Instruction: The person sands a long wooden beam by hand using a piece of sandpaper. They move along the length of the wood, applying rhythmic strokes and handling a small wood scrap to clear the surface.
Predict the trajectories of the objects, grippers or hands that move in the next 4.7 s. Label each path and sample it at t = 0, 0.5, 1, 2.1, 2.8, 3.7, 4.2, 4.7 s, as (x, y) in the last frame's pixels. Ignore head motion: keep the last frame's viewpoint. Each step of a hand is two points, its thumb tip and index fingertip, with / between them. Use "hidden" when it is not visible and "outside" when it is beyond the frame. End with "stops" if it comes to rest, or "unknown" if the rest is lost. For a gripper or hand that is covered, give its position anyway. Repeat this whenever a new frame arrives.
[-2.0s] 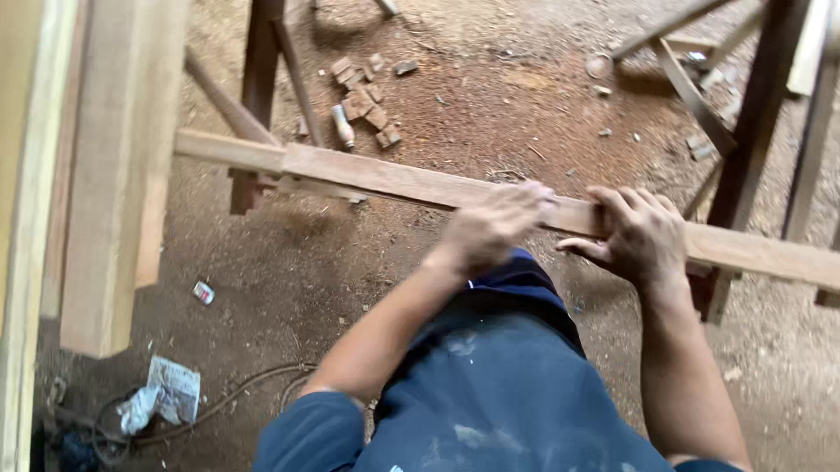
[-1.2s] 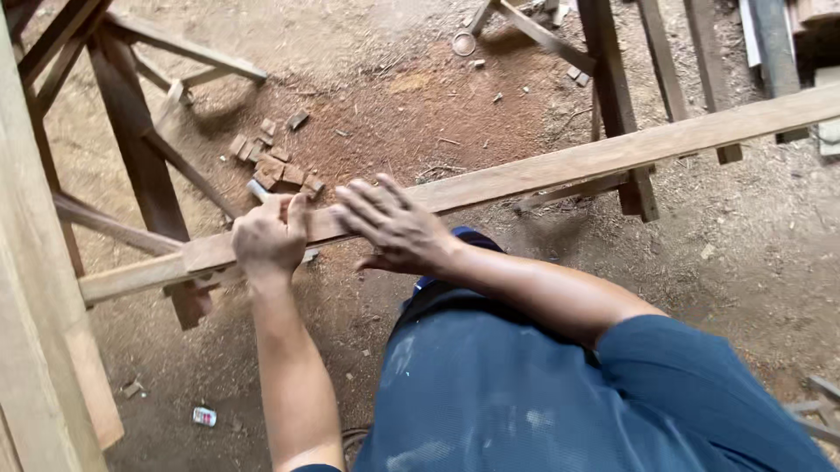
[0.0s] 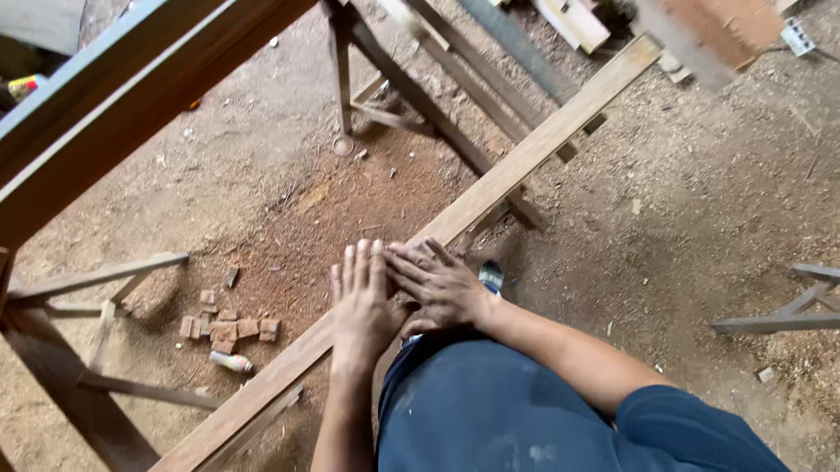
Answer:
folded piece of sandpaper: hidden hidden (638, 66) (580, 135) (579, 143) (612, 110) (641, 84) (628, 95)
left hand: (420, 301)/(374, 241) (521, 212)/(489, 152) (518, 202)/(489, 157) (556, 162)/(530, 118) (550, 167)/(523, 128) (552, 161)/(524, 127) stops
right hand: (413, 317)/(398, 245) (540, 196)/(544, 129) (608, 117)/(613, 63) (597, 121)/(582, 135) (590, 123)/(589, 145) (633, 80)/(626, 103) (649, 72)/(644, 81) (636, 63)/(636, 86)

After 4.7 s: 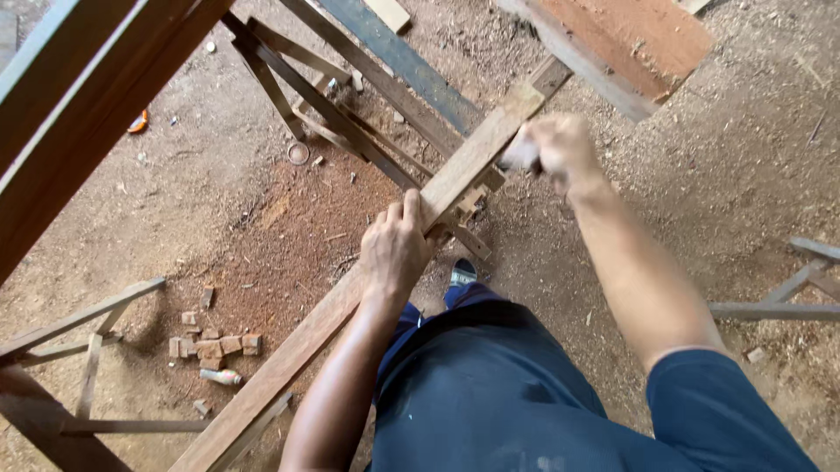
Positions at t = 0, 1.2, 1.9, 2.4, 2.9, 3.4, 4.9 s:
long pale wooden beam: (357, 288) (329, 290) (356, 290) (356, 290) (356, 290) (356, 290) (323, 342)
folded piece of sandpaper: (520, 153) hidden (347, 462) outside (508, 219) (511, 172) (413, 230)
left hand: (446, 224)/(410, 193) (304, 355)/(220, 325) outside/(237, 457) (289, 435)/(302, 439) (400, 358)/(364, 327) (436, 269)/(400, 234) (400, 302)/(347, 238)
right hand: (525, 114)/(526, 142) (453, 112)/(450, 107) (352, 427)/(333, 452) outside (505, 225)/(512, 228) (504, 192)/(491, 208) (417, 239)/(418, 241)

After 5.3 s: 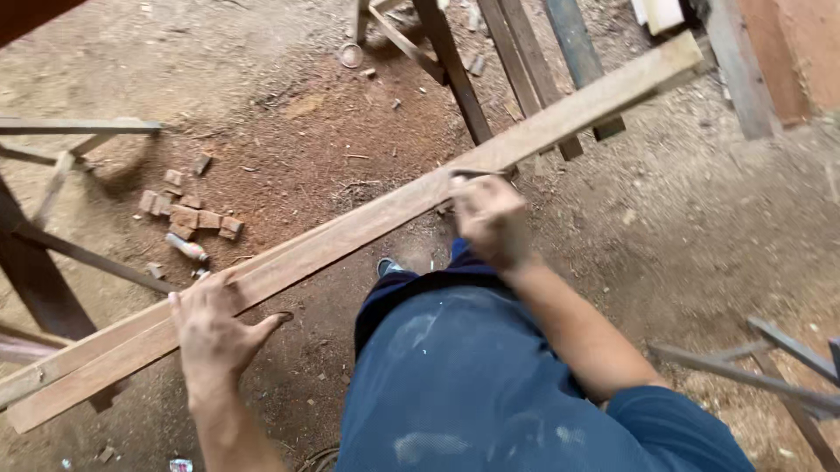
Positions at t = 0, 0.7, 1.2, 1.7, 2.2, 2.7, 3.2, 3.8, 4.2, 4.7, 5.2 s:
long pale wooden beam: (374, 220) (296, 250) stops
folded piece of sandpaper: (472, 176) (456, 169) (401, 197) (379, 179) (320, 212) (350, 215) (396, 203) (392, 209) (406, 199) (385, 195) (340, 217)
left hand: (284, 319)/(228, 265) (206, 278)/(206, 285) (215, 289)/(199, 289) (215, 285)/(197, 290) (200, 284)/(204, 283) (267, 281)/(240, 256) (278, 285)/(245, 267) (279, 280)/(247, 266) (289, 278)/(250, 256) (284, 273)/(249, 257) (275, 276)/(248, 260)
right hand: (472, 189)/(472, 186) (440, 170)/(435, 180) (387, 198)/(388, 203) (374, 186)/(365, 197) (330, 192)/(320, 196) (340, 228)/(346, 227) (399, 185)/(402, 168) (406, 218)/(389, 201) (419, 191)/(420, 184) (375, 198)/(375, 201) (342, 214)/(338, 217)

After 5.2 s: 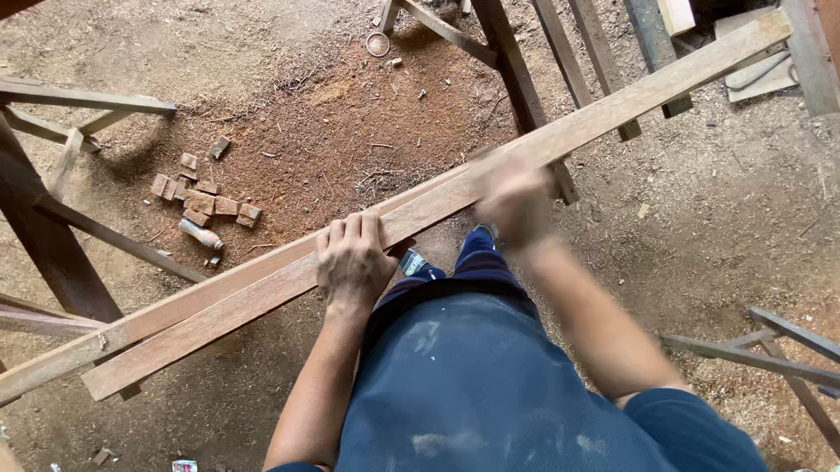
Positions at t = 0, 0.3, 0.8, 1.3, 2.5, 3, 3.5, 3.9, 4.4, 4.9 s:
folded piece of sandpaper: (487, 169) (537, 147) (570, 146) (591, 142) (366, 254) (377, 249) (293, 295) (345, 280) (454, 219) (572, 188)
left hand: (398, 233)/(371, 216) (380, 231)/(373, 224) (416, 241)/(370, 225) (414, 238)/(370, 229) (327, 266)/(315, 266) (331, 280)/(310, 267) (303, 323)/(260, 302) (286, 297)/(267, 294) (321, 320)/(268, 307) (372, 359)/(330, 316)
right hand: (490, 166)/(484, 170) (513, 152)/(505, 153) (543, 156)/(533, 152) (560, 158)/(547, 153) (389, 256)/(395, 267) (382, 242)/(392, 247) (309, 293)/(313, 292) (352, 276)/(348, 274) (460, 225)/(453, 227) (565, 184)/(577, 182)

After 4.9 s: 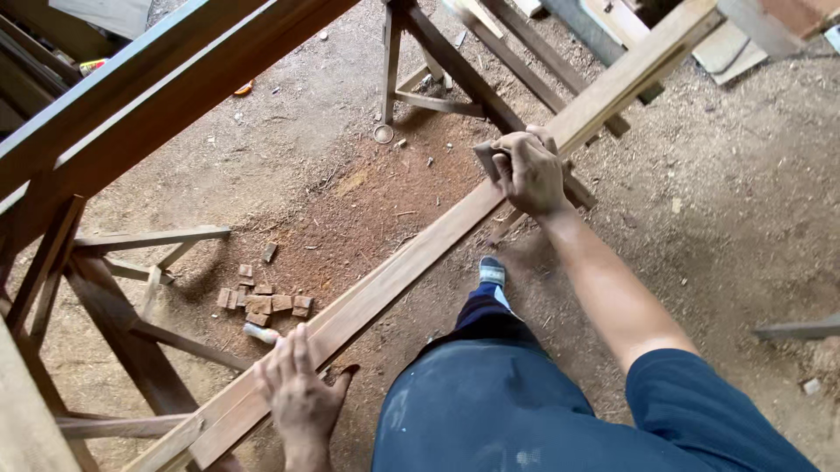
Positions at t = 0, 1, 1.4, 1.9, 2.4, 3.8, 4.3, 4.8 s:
long pale wooden beam: (459, 223) (437, 203) (410, 225) (418, 214) stops
folded piece of sandpaper: (490, 159) (392, 167) (409, 169) (443, 178) (491, 164) (410, 245) (451, 208) (462, 194)
left hand: (354, 369)/(298, 330) (345, 293)/(300, 272) (363, 296)/(297, 249) (362, 301)/(306, 239) (360, 302)/(306, 242) (356, 295)/(298, 256) stops
right hand: (481, 157)/(492, 152) (387, 148)/(403, 152) (409, 168)/(411, 162) (445, 178)/(451, 185) (494, 166)/(496, 170) (420, 226)/(421, 240) (452, 189)/(449, 207) (460, 182)/(453, 200)

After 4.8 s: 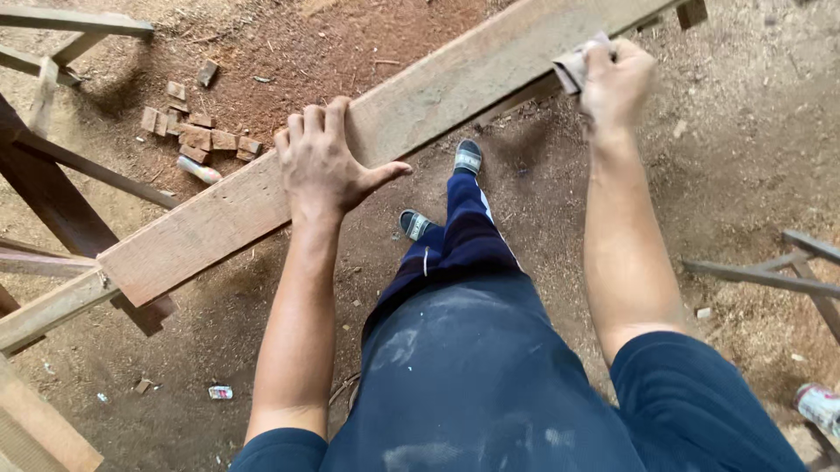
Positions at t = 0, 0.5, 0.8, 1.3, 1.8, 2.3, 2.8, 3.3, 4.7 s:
folded piece of sandpaper: (577, 66) (528, 102) (589, 63) (614, 47) (609, 55) (580, 93) (631, 61) (649, 34) (652, 28)
left hand: (410, 173)/(338, 104) (408, 171)/(339, 102) (409, 171)/(338, 102) (410, 171)/(341, 103) (408, 180)/(342, 106) (419, 184)/(359, 98) (538, 89)/(525, 7) (539, 96)/(519, 6) (526, 115)/(514, 9)
right hand: (580, 46)/(565, 71) (556, 71)/(541, 104) (608, 44)/(588, 66) (626, 31)/(601, 56) (618, 45)/(609, 74) (618, 53)/(605, 73) (650, 42)/(644, 54) (647, 28)/(654, 23) (649, 21)/(645, 28)

